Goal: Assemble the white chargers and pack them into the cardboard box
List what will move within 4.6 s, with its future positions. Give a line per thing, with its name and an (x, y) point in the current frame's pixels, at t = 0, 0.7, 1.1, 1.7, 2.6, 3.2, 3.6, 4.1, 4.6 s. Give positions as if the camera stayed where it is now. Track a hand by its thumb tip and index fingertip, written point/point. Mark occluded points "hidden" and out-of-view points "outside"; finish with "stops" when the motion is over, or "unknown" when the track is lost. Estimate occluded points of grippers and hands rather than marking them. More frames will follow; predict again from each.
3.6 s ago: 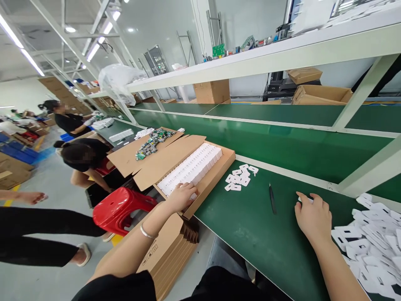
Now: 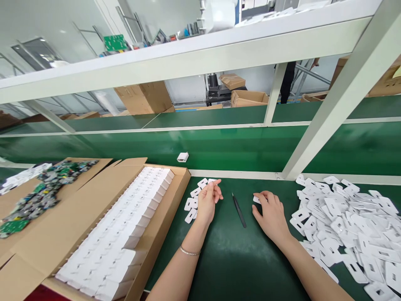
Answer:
white charger body: (183, 157) (183, 157) (222, 158) (283, 201) (262, 187) (262, 191) (272, 188) (268, 191) (272, 190)
white slotted charger cover: (257, 199) (257, 193) (255, 194) (257, 195) (257, 203) (246, 206) (246, 206) (243, 209) (246, 213)
left hand: (213, 181)/(221, 181) (230, 189)/(230, 200) (221, 162)/(213, 157) (245, 200)/(241, 188) (247, 209)/(242, 202) (248, 211)/(243, 200) (241, 206)/(246, 197) (237, 204)/(245, 194) (242, 206)/(250, 205)
right hand: (256, 203)/(254, 196) (260, 197)/(258, 189) (260, 198)/(259, 189) (259, 198)/(258, 193) (257, 208)/(255, 194) (247, 210)/(247, 195) (248, 209)/(246, 198) (249, 207)/(244, 202) (249, 208)/(245, 203)

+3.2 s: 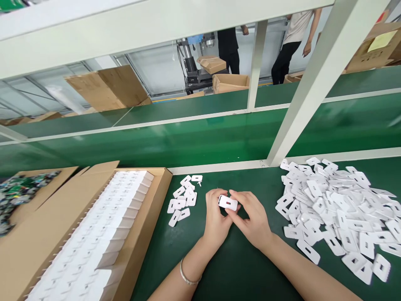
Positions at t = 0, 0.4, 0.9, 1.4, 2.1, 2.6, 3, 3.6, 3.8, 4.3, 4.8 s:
white charger body: (224, 201) (231, 201) (227, 202) (228, 205) (229, 206) (233, 204) (234, 203) (118, 244) (99, 257) (107, 266) hidden
white slotted charger cover: (228, 202) (230, 201) (227, 204) (230, 208) (231, 209) (233, 205) (236, 207) (155, 213) (122, 238) hidden hidden
left hand: (233, 204)/(228, 194) (225, 201)/(231, 190) (220, 200)/(228, 188) (225, 202)/(235, 199) (224, 203)/(236, 199) (227, 201)/(237, 195) (219, 194)/(229, 183) (159, 211)/(157, 200) (124, 236)/(126, 227) (123, 249)/(126, 241) (139, 232)/(143, 220)
right hand: (231, 205)/(228, 191) (232, 204)/(228, 193) (233, 201)/(228, 196) (233, 203)/(230, 198) (236, 201)/(231, 198) (236, 196)/(232, 197) (237, 206)/(234, 188) (247, 185)/(242, 180) (241, 188)/(239, 183) (254, 183)/(259, 178) (248, 188)/(251, 181)

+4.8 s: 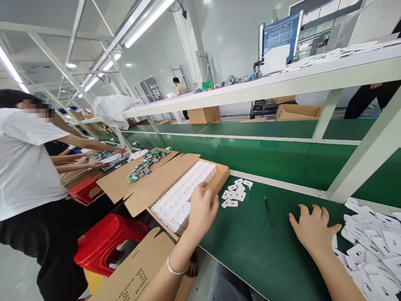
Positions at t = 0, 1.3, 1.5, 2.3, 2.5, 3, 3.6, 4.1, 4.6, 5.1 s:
white charger body: (212, 146) (212, 146) (212, 146) (212, 146) (212, 146) (212, 146) (212, 146) (212, 146) (212, 146) (249, 162)
white slotted charger cover: hidden (305, 213) (303, 213) (279, 206) (276, 203) (276, 203) (275, 207) (277, 205) (289, 202) (281, 203)
left hand: (214, 196)/(217, 191) (257, 194)/(265, 194) (257, 194)/(264, 195) (274, 203)/(276, 201) (270, 199)/(272, 197) (270, 199)/(272, 198) (270, 195)/(269, 203) (264, 191)/(264, 201) (261, 190)/(263, 203) (249, 165)/(245, 160)
right hand: (295, 212)/(300, 208) (313, 215)/(315, 208) (305, 215)/(310, 213) (281, 209)/(280, 200) (284, 209)/(282, 201) (283, 208)/(281, 202) (277, 209)/(275, 205) (278, 209)/(277, 205) (288, 205)/(289, 205) (282, 205)/(282, 206)

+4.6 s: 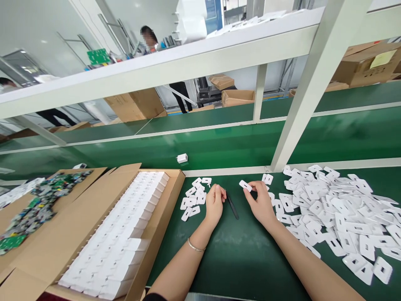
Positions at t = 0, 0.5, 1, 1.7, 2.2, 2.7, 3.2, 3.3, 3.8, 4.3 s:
white charger body: (182, 158) (200, 156) (226, 164) (235, 191) (231, 193) (232, 194) stops
white slotted charger cover: (246, 186) (240, 188) (243, 187) (245, 186) (237, 193) (230, 195) (236, 203) stops
left hand: (218, 184)/(223, 197) (204, 157)/(199, 153) (215, 160)/(220, 160) (221, 186)/(231, 189) (220, 189)/(230, 193) (227, 194)/(233, 191) (234, 202)/(240, 195) (234, 202)/(241, 195) (233, 200)/(241, 197) (227, 197)/(238, 192)
right hand: (245, 189)/(246, 188) (241, 190)/(241, 191) (245, 187)/(243, 189) (247, 188)/(244, 186) (238, 196)/(235, 189) (234, 198)/(228, 189) (238, 195)/(234, 193) stops

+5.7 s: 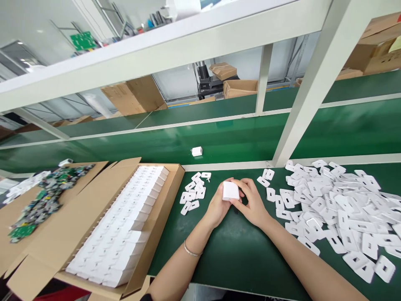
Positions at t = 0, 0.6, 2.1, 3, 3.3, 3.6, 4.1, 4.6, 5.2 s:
white charger body: (231, 191) (153, 205) hidden (140, 226) stops
white charger body: (197, 151) (197, 151) (258, 148) (217, 196) (221, 196) (230, 194) (230, 197) (231, 191) (233, 194)
white slotted charger cover: (263, 181) (247, 183) hidden (249, 192) (247, 196) (242, 192) (231, 197) (232, 200) (235, 204)
left hand: (221, 183)/(233, 180) (157, 202)/(157, 197) (257, 154)/(258, 143) (229, 196)/(218, 187) (230, 196)/(221, 188) (232, 203)/(231, 190) (226, 196)/(232, 191) (223, 197)/(232, 187) (228, 198)/(236, 193)
right hand: (232, 196)/(231, 180) (238, 190)/(238, 182) (242, 188)/(241, 190) (249, 193)/(251, 191) (248, 195)/(249, 195) (242, 194)/(240, 190) (235, 199)/(229, 193) (234, 197)/(233, 189) (237, 196)/(238, 194)

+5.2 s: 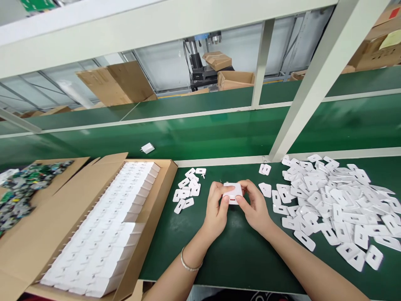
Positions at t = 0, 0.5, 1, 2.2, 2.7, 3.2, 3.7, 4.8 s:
white charger body: (232, 191) (232, 191) (228, 189) (141, 212) hidden hidden hidden hidden
white charger body: (147, 148) (147, 148) (147, 148) (147, 148) (147, 148) (243, 139) (250, 164) (234, 196)
white slotted charger cover: (265, 169) (265, 169) (265, 169) (243, 178) (244, 177) (244, 177) (242, 178) (227, 193)
left hand: (226, 195)/(235, 190) (225, 194)/(234, 189) (231, 193)/(227, 176) (145, 213)/(146, 204) (160, 185)/(159, 179) (242, 145)/(240, 136) (245, 167)/(241, 152) (223, 191)/(227, 188)
right hand: (236, 193)/(236, 191) (233, 194)/(235, 190) (231, 200)/(227, 186) (248, 184)/(243, 182) (250, 180)/(244, 173) (251, 181)/(246, 172) (248, 181)/(241, 174) (230, 198)/(231, 189)

